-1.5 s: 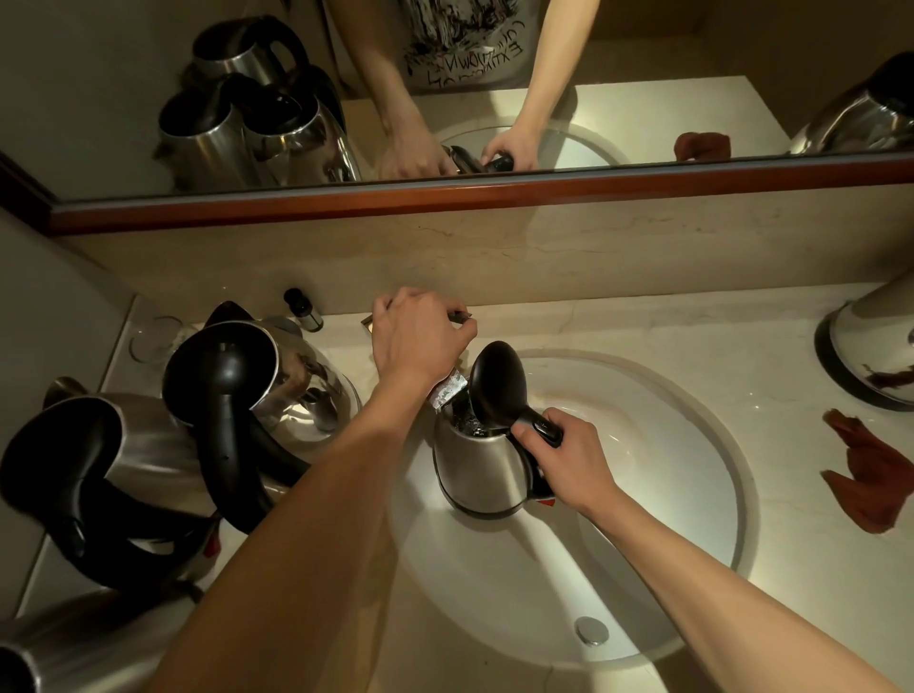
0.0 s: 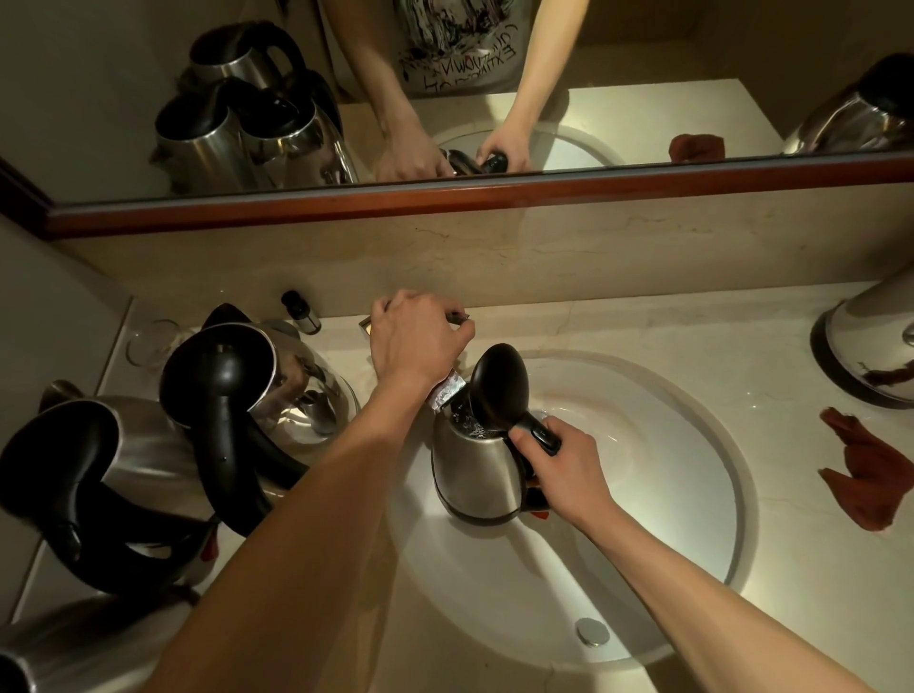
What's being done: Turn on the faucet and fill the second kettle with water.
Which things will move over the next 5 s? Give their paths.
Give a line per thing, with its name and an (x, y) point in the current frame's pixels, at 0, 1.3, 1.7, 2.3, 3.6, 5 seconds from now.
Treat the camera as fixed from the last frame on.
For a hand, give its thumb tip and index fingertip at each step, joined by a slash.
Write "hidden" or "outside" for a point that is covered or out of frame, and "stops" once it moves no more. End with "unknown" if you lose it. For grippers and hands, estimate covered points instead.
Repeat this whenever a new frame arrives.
right hand: (511, 426)/(530, 449) (514, 437)/(542, 465) (512, 424)/(535, 455) stops

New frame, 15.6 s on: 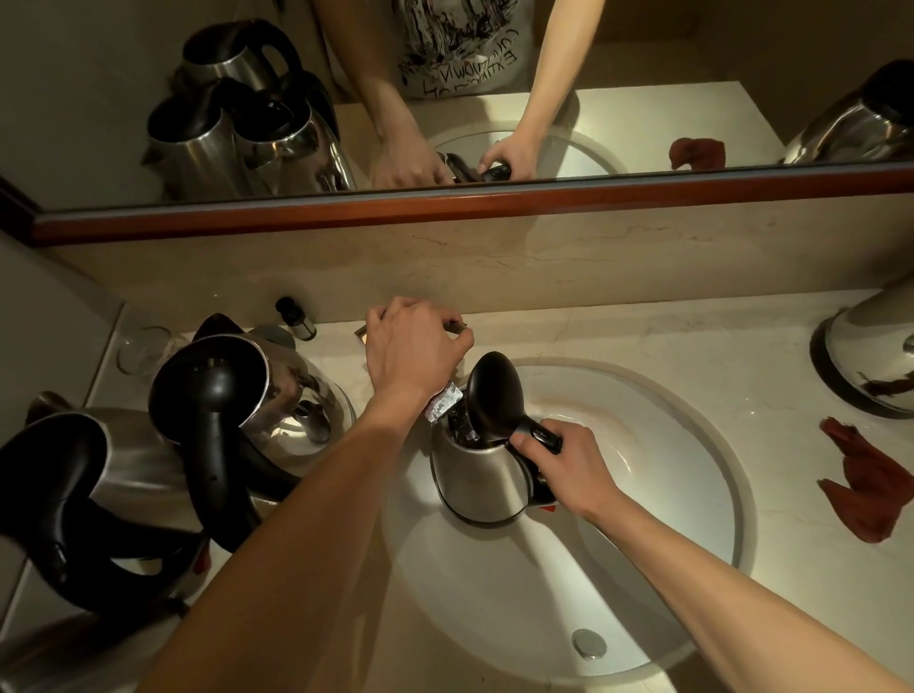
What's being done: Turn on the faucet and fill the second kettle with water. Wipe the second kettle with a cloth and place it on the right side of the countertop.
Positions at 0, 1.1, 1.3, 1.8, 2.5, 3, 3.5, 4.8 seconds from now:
brushed steel kettle with black lid: (481, 454) (481, 455) (482, 455) (484, 457) (533, 471) (720, 497) outside outside
left hand: (466, 320)/(457, 319) (466, 320)/(457, 327) (461, 320)/(455, 332) (487, 338)/(459, 333) (534, 466)/(520, 386) (734, 477)/(735, 349) outside outside
right hand: (514, 435)/(546, 460) (514, 433)/(542, 459) (515, 433)/(543, 460) (514, 435)/(544, 461) (538, 465)/(574, 484) (726, 484)/(772, 515) outside outside

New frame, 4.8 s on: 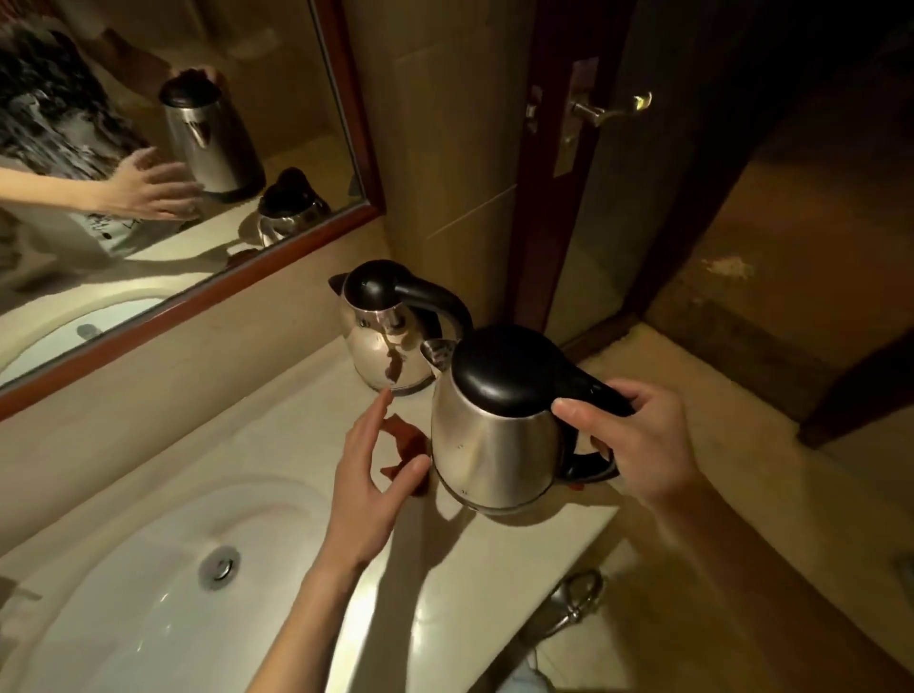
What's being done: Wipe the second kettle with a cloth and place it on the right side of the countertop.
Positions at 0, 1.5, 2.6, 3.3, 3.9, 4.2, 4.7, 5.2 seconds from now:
brushed steel kettle with black lid: (503, 424) (480, 376) (420, 381) (407, 416) (411, 430) (419, 436) (443, 466) (390, 433)
red cloth: (407, 450) (358, 377) (370, 442) (371, 414) (386, 440) (385, 511) (421, 555) (420, 555)
left hand: (427, 447)/(392, 387) (307, 369)/(341, 347) (374, 473)/(376, 472) (402, 446)/(372, 423) (390, 462)/(373, 444) (384, 515)/(376, 518) (458, 558)/(418, 516) (433, 476)/(329, 432)
right hand: (557, 406)/(588, 429) (555, 354)/(577, 386) (454, 371)/(507, 393) (447, 400)/(499, 434) (442, 408)/(479, 425) (451, 411)/(477, 420) (463, 442)/(489, 448) (407, 414)/(433, 419)

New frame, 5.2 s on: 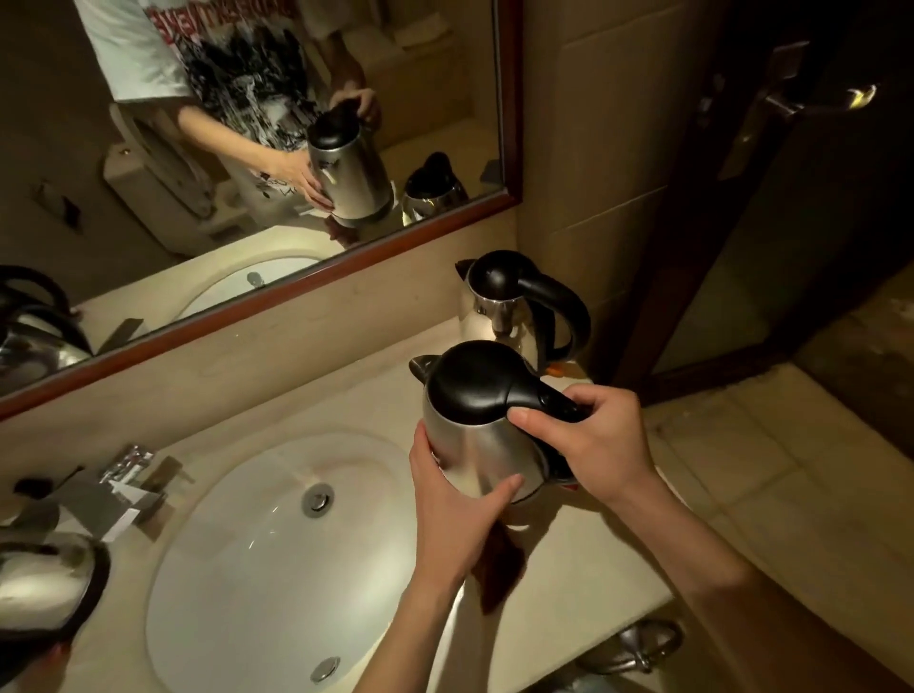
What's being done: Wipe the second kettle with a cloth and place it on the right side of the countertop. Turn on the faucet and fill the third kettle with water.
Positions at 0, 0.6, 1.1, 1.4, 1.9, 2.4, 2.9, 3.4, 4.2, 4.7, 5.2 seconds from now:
brushed steel kettle with black lid: (486, 423) (422, 373) stops
polished steel kettle with black handle: (46, 590) (46, 590) (46, 590) (46, 590) (46, 590) (46, 590) (46, 590) (47, 567) (192, 567) (254, 560) (256, 556)
left hand: (526, 478)/(435, 410) (438, 403)/(377, 356) (428, 398)/(382, 352) (409, 402)/(357, 360) (188, 561)/(124, 532) outside outside outside (64, 600)/(9, 563) (155, 568)/(80, 517) (143, 545)/(95, 495)
right hand: (513, 410)/(537, 422) (426, 355)/(441, 362) (425, 357)/(436, 366) (419, 374)/(439, 341) (169, 564)/(208, 477) outside outside outside (55, 640)/(122, 635) (203, 578)/(220, 586) (211, 558)/(234, 567)

